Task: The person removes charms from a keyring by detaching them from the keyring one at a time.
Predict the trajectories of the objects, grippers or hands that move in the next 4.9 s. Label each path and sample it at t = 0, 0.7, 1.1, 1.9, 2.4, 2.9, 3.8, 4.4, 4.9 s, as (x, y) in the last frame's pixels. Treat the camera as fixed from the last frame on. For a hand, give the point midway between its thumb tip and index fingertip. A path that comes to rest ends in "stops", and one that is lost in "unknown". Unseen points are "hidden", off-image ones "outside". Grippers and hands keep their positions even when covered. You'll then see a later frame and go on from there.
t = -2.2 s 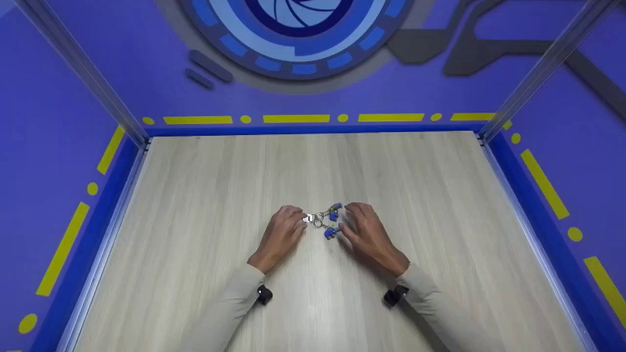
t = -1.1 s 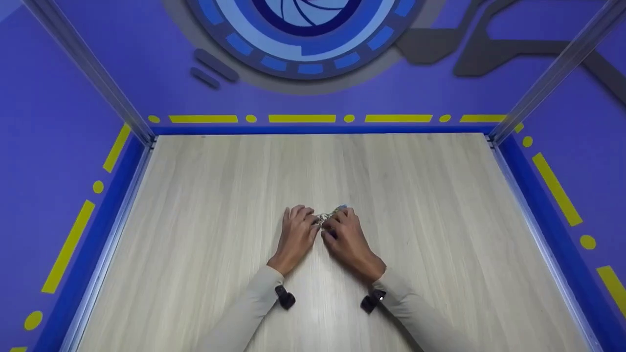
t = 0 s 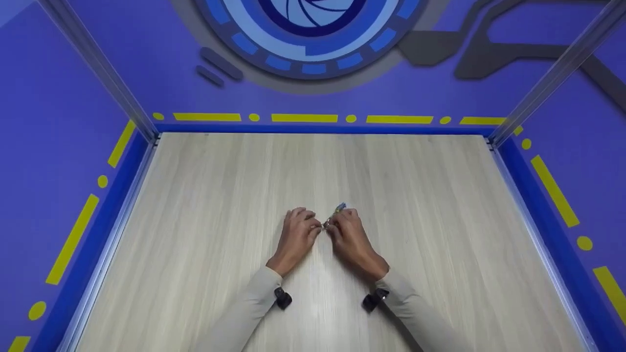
light blue and yellow charm: (339, 208) (327, 223) (330, 241) (330, 239) (332, 238) (335, 232) stops
left hand: (324, 230) (327, 228) (328, 229) (331, 229) (331, 231) (332, 225) stops
right hand: (332, 227) (339, 227) (337, 228) (339, 229) (339, 228) (342, 224) stops

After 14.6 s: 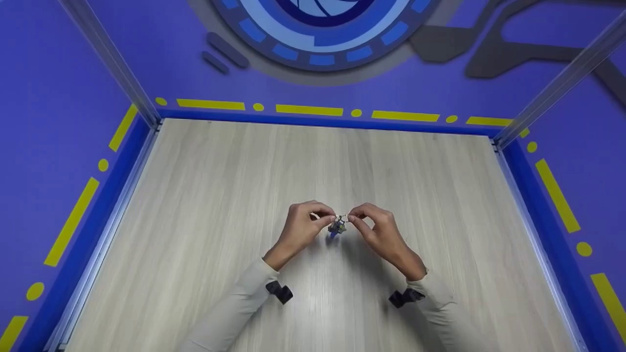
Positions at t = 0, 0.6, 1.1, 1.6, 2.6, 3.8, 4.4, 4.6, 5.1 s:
dark blue figure charm: (334, 233) (328, 231) (327, 229) (326, 229) (330, 231) (339, 226) (342, 228) stops
right hand: (352, 221) (360, 228) (363, 214) (357, 210) (357, 207) (344, 222) (347, 220) (347, 219) (352, 219)

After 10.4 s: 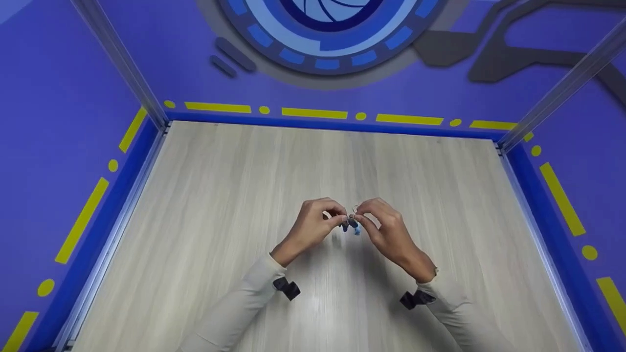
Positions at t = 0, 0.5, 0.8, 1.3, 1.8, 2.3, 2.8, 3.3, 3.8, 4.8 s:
keyring with keys and blue charm: (346, 223) (347, 224) (345, 225) (345, 227) (346, 224) (344, 228) (344, 226) (332, 219) (333, 220) (334, 225)
dark blue figure charm: (352, 224) (354, 225) (355, 225) (353, 228) (353, 227) (352, 228) (352, 226) (359, 226) (368, 240) (376, 231)
left hand: (350, 221) (349, 222) (350, 222) (350, 222) (348, 221) (350, 223) (348, 222) (339, 216) stops
right hand: (359, 220) (361, 218) (359, 220) (358, 221) (359, 220) (356, 221) (359, 222) (368, 223) (378, 235) (379, 218)

